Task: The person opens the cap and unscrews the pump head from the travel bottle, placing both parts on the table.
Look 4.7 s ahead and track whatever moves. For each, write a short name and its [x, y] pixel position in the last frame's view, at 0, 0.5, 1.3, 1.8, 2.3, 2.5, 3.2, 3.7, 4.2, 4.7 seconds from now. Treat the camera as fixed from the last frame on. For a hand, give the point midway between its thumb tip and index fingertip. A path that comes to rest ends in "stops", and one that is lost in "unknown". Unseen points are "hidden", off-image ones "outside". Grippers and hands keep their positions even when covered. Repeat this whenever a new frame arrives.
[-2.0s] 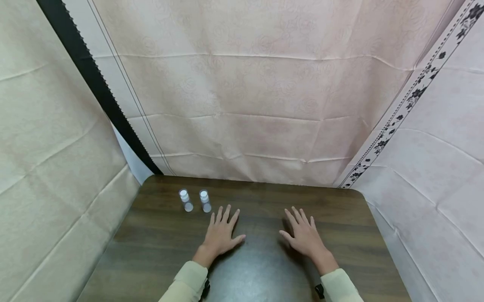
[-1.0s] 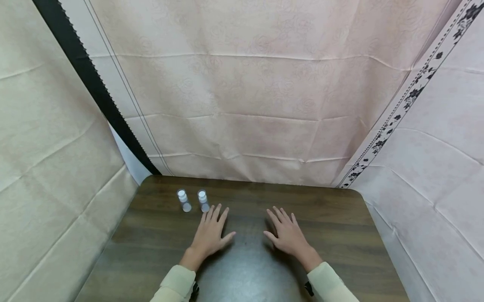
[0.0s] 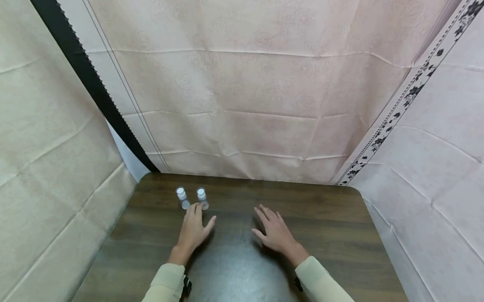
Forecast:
clear travel bottle: [204, 203] [204, 203] [204, 203] [204, 203] [204, 202] [204, 202] [207, 201] [215, 199] [224, 198] [234, 199]
white pump head: [201, 195] [201, 195] [201, 195] [201, 195] [202, 194] [202, 194] [208, 192] [221, 191] [232, 192] [244, 196]
clear plastic cap: [200, 190] [200, 190] [200, 190] [201, 190] [201, 191] [201, 190] [209, 188] [224, 187] [236, 190] [248, 194]
left hand: [207, 210] [201, 204] [202, 199] [203, 198] [205, 200] [205, 200] [210, 197] [219, 196] [226, 198] [234, 201]
right hand: [252, 219] [247, 216] [235, 216] [231, 217] [231, 220] [232, 219] [249, 209] [255, 203] [256, 198] [257, 198]

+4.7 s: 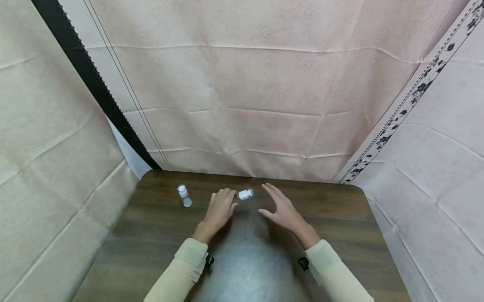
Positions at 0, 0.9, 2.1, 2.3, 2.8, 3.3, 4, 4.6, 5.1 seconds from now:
clear travel bottle: [235, 198] [249, 201] [253, 202] [253, 203] [254, 205] [249, 208] [244, 208] stops
white pump head: [245, 195] [259, 201] [263, 202] [263, 203] [265, 205] [259, 207] [255, 206] stops
clear plastic cap: [250, 193] [265, 201] [269, 202] [270, 203] [271, 205] [272, 205] [279, 201] stops
left hand: [235, 199] [247, 203] [251, 201] [251, 202] [253, 205] [249, 208] [244, 208] stops
right hand: [259, 196] [254, 199] [258, 201] [258, 202] [260, 204] [265, 205] [274, 201] stops

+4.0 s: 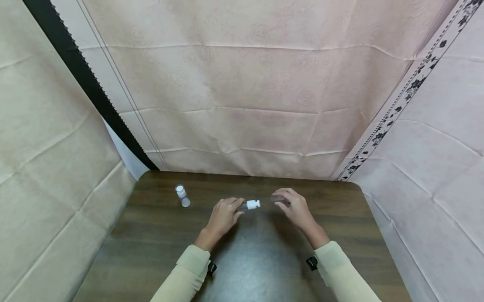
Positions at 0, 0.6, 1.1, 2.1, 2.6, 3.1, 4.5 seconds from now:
clear plastic cap: [277, 199] [276, 199] [273, 198] [268, 201] [267, 204] [265, 204] [272, 200]

